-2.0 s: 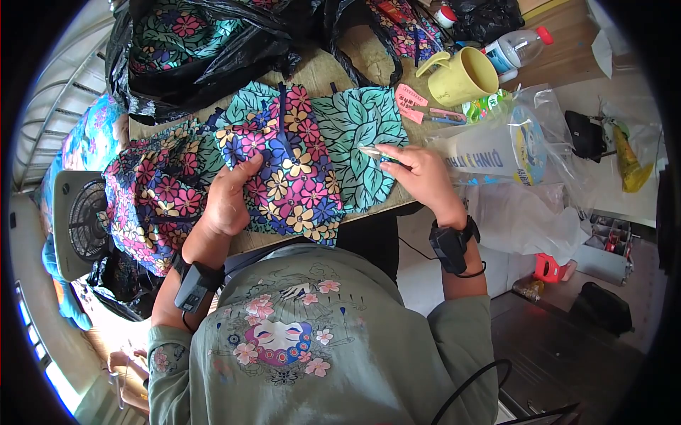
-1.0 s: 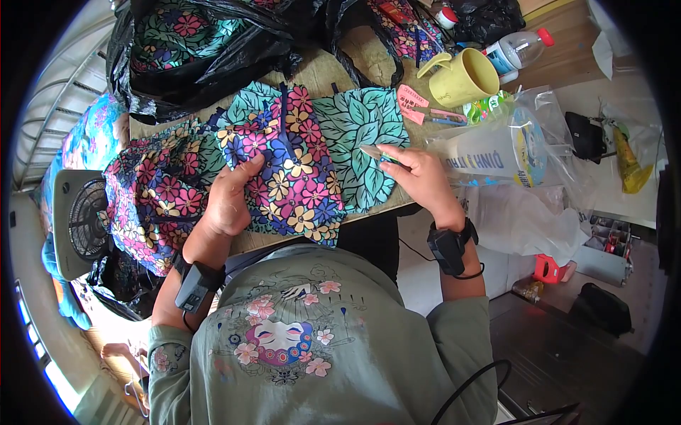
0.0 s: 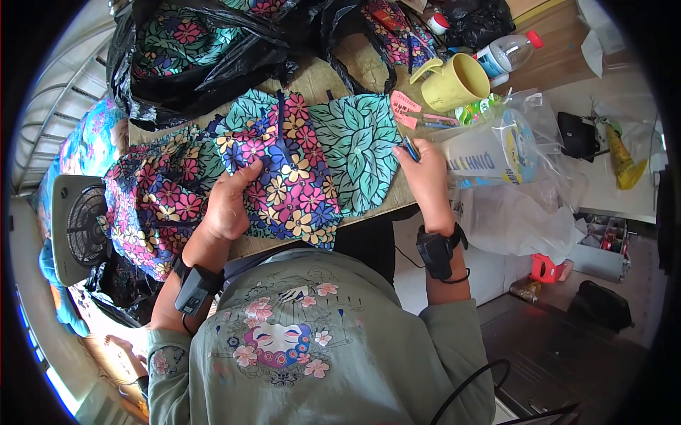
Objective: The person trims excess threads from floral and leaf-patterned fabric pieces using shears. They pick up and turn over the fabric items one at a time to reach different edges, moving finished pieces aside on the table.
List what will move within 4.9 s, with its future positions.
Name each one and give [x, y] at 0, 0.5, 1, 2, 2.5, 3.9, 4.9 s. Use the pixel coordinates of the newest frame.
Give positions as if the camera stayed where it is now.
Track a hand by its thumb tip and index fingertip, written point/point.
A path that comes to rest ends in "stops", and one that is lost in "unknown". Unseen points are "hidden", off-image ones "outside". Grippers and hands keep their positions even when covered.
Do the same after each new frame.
small blue-handled thread shears: [409, 147] [404, 149] [267, 188] [378, 166] stops
bunch of floral and leaf-print fabric pieces: [284, 172] [283, 174] [257, 151] [254, 163] stops
floral and leaf-print fabric piece: [358, 149] [358, 149] [292, 150] [295, 172] stops
right hand: [397, 146]/[407, 144] [388, 143]/[400, 140] [270, 195]/[269, 180] [376, 175]/[381, 152] stops

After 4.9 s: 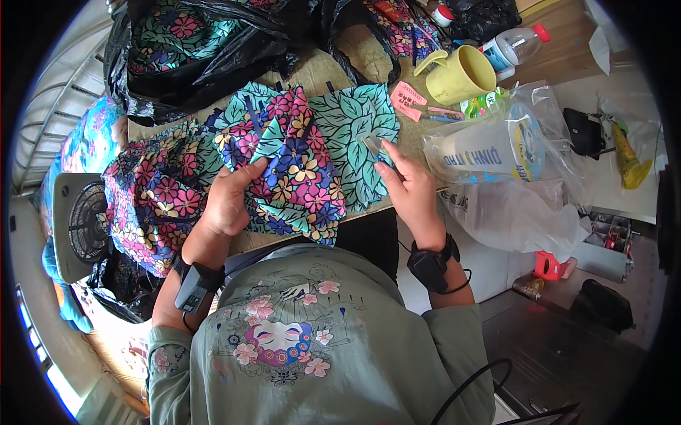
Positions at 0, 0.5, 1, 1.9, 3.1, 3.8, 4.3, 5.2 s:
small blue-handled thread shears: [381, 154] [377, 158] [374, 158] [375, 157] [373, 153] [373, 153] [379, 153] [394, 128]
right hand: [378, 166]/[383, 141] [379, 171]/[383, 148] [373, 168]/[376, 148] [374, 168]/[376, 148] [374, 166]/[375, 146] [375, 165]/[374, 143] [382, 164]/[385, 142] [387, 131]/[400, 126]

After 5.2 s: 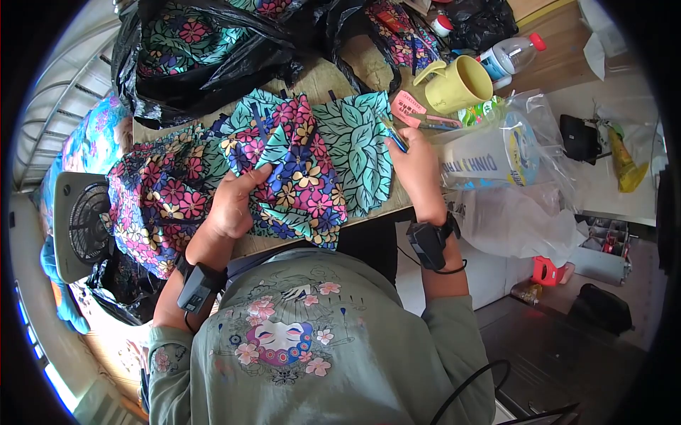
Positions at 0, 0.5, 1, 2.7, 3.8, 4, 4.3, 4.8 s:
small blue-handled thread shears: [394, 136] [381, 142] [247, 196] [384, 166] [376, 169] [379, 164] [376, 171] [373, 170]
floral and leaf-print fabric piece: [355, 147] [355, 146] [283, 158] hidden hidden [293, 174] stops
left hand: [265, 166]/[275, 154] [265, 166]/[277, 153] [238, 162]/[268, 162] unknown
right hand: [387, 139]/[400, 134] [364, 142]/[378, 136] [253, 208]/[252, 186] [381, 177]/[388, 153] [375, 179]/[380, 155] [378, 177]/[383, 153] [378, 182]/[380, 161] [374, 182]/[377, 161]

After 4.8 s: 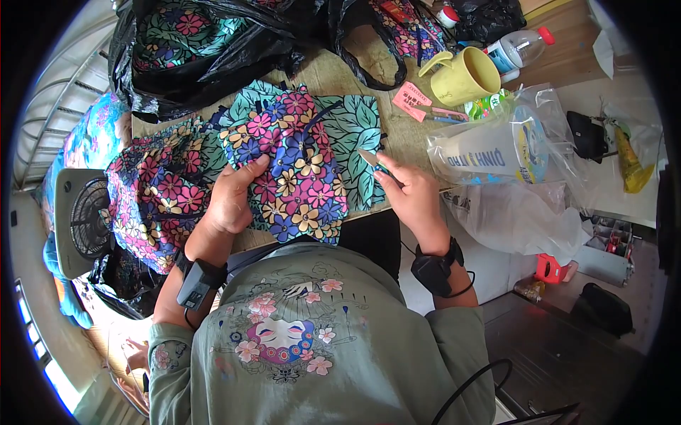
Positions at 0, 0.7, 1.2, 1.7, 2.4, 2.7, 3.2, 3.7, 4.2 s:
small blue-handled thread shears: [377, 164] [380, 163] [378, 166] [377, 164] [402, 143] [383, 138] [298, 163] [322, 156] [294, 209]
floral and leaf-print fabric piece: [294, 167] [294, 167] hidden hidden [294, 167] [292, 169] [276, 173] [276, 194] hidden
floral and leaf-print fabric piece: [353, 147] [353, 147] [353, 147] [353, 147] [353, 147] [356, 148] [296, 132] [290, 161] [282, 158]
right hand: [378, 176]/[380, 154] [382, 176]/[384, 154] [381, 178]/[382, 154] [379, 177]/[379, 155] [391, 156]/[399, 138] [374, 148]/[384, 142] [297, 167]/[307, 152] [317, 162]/[325, 152] [294, 228]/[281, 202]

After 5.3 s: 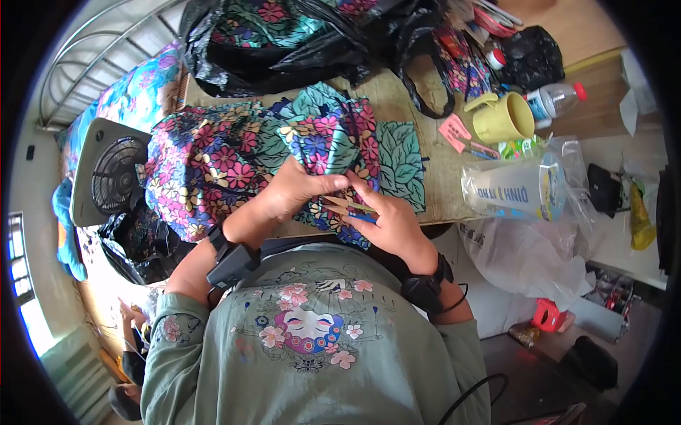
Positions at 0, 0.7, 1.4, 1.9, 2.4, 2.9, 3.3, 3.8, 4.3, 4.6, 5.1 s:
small blue-handled thread shears: [350, 208] [370, 209] [394, 200] [396, 186] [392, 184] [391, 183] stops
floral and leaf-print fabric piece: [332, 151] [225, 144] [196, 166] stops
left hand: [341, 176]/[345, 160] [215, 123]/[236, 104] [225, 111]/[246, 99] [343, 165]/[355, 152] unknown
right hand: [346, 221]/[348, 174] [360, 217]/[360, 197] [375, 210]/[379, 182] [395, 196]/[397, 172] [391, 193]/[393, 173] stops

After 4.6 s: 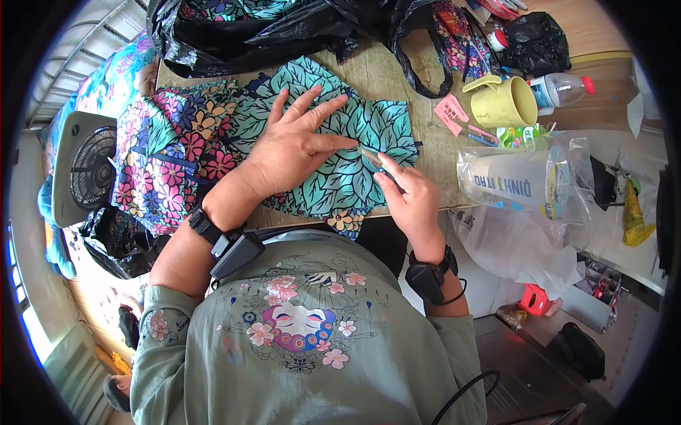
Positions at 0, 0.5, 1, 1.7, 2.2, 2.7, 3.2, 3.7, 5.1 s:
small blue-handled thread shears: [378, 163] [377, 165] [376, 166] [421, 153] [398, 151] [343, 164] [402, 170] [363, 172] [442, 169]
floral and leaf-print fabric piece: [338, 151] [338, 151] [338, 151] [344, 148] [338, 145] [327, 129] [319, 148] stops
right hand: [378, 177]/[381, 154] [379, 178]/[382, 155] [377, 181]/[380, 156] [409, 157]/[425, 152] [381, 151]/[393, 142] [334, 168]/[346, 154] [381, 169]/[390, 163] [345, 180]/[362, 158] [421, 166]/[433, 153]

